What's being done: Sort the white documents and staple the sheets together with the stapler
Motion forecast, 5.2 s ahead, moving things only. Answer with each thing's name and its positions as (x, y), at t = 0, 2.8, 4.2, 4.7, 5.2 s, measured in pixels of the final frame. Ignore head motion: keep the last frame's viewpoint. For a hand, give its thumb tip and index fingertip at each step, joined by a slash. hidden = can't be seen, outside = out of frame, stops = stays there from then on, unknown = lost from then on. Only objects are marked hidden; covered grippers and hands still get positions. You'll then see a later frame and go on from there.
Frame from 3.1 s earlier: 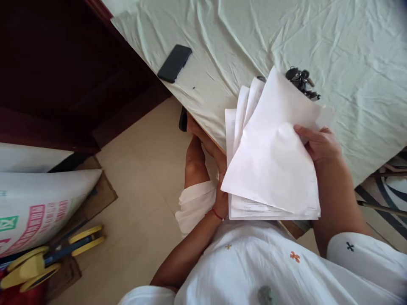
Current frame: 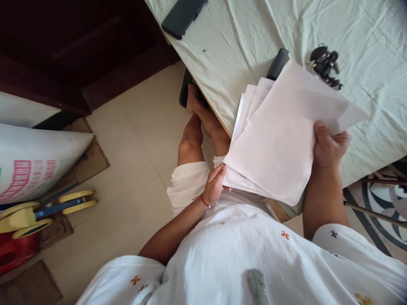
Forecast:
stack of white documents: (280, 137) (278, 147) (274, 141) (275, 150) (267, 150)
left hand: (228, 166)/(228, 176) (230, 166)/(232, 176) (236, 171)/(234, 180) stops
right hand: (317, 121)/(318, 122) (339, 120)/(327, 114) (313, 124)/(310, 135) (361, 120)/(316, 123) (337, 130)/(345, 119)

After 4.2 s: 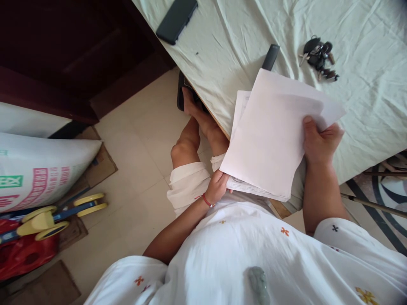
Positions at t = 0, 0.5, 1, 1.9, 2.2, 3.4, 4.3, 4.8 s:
stack of white documents: (270, 137) (271, 146) (265, 146) (280, 142) (275, 146) (269, 149) (264, 159) (263, 158)
left hand: (234, 169)/(233, 178) (233, 167)/(233, 176) (235, 167)/(233, 176) (234, 168)/(237, 172) (230, 166)/(235, 175) (233, 168)/(238, 167) (229, 170)/(231, 173) (229, 167)/(234, 169)
right hand: (309, 117)/(307, 129) (357, 110)/(312, 116) (337, 122)/(345, 111) (320, 115)/(312, 117) (305, 120)/(308, 133) unknown

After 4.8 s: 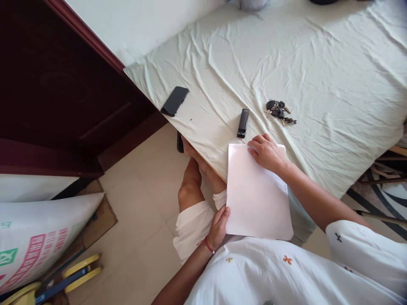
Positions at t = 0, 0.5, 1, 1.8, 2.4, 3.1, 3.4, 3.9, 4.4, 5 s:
stack of white documents: (258, 192) (258, 194) (260, 196) (259, 190) (264, 195) (267, 196) (268, 198) (262, 192) (259, 178) (260, 174)
left hand: (229, 206)/(235, 206) (230, 198)/(230, 194) (235, 202)/(238, 201) (228, 197)/(227, 193) unknown
right hand: (249, 148)/(247, 148) (247, 150)/(244, 147) (243, 151)/(242, 153) (241, 146)/(239, 152) (246, 148)/(241, 152) (242, 154)/(231, 148) (241, 156)/(232, 152) (252, 144)/(250, 149) (255, 134)/(252, 139) (272, 128)/(278, 138)

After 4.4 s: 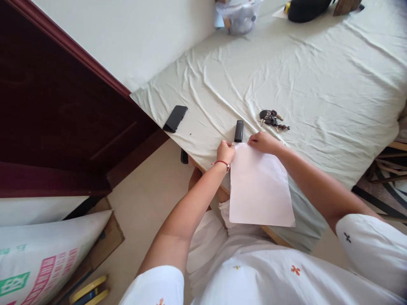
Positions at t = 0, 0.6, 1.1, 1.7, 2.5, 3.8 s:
stack of white documents: (259, 186) (260, 182) (263, 181) (264, 181) (264, 187) (255, 174)
left hand: (232, 146)/(233, 145) (232, 144)/(234, 145) (230, 145)/(233, 140) (233, 150)/(246, 138) unknown
right hand: (251, 143)/(250, 147) (267, 136)/(274, 144) (269, 137)/(278, 143) (270, 137)/(278, 144) (268, 138)/(279, 145) (271, 138)/(275, 140)

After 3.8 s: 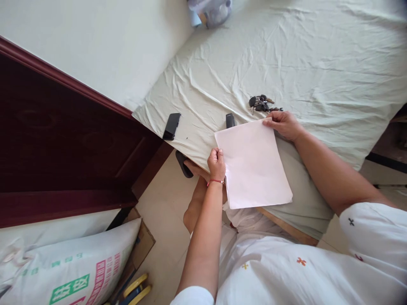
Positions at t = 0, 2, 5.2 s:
left hand: (221, 149)/(223, 152) (227, 160)/(228, 169) (226, 161)/(227, 158)
right hand: (261, 125)/(268, 126) (262, 138)/(268, 135) (266, 138)/(269, 136)

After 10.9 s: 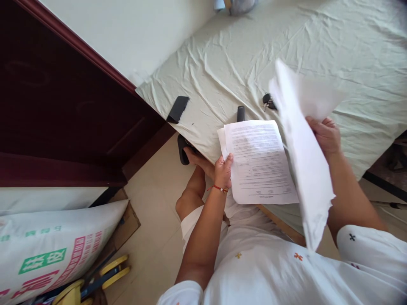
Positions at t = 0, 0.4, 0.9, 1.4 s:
stack of white documents: (273, 161) (266, 157) (264, 158) (263, 160)
right hand: (304, 120)/(304, 118) (280, 130)/(284, 131) (280, 131)/(281, 132) (277, 133)/(280, 126)

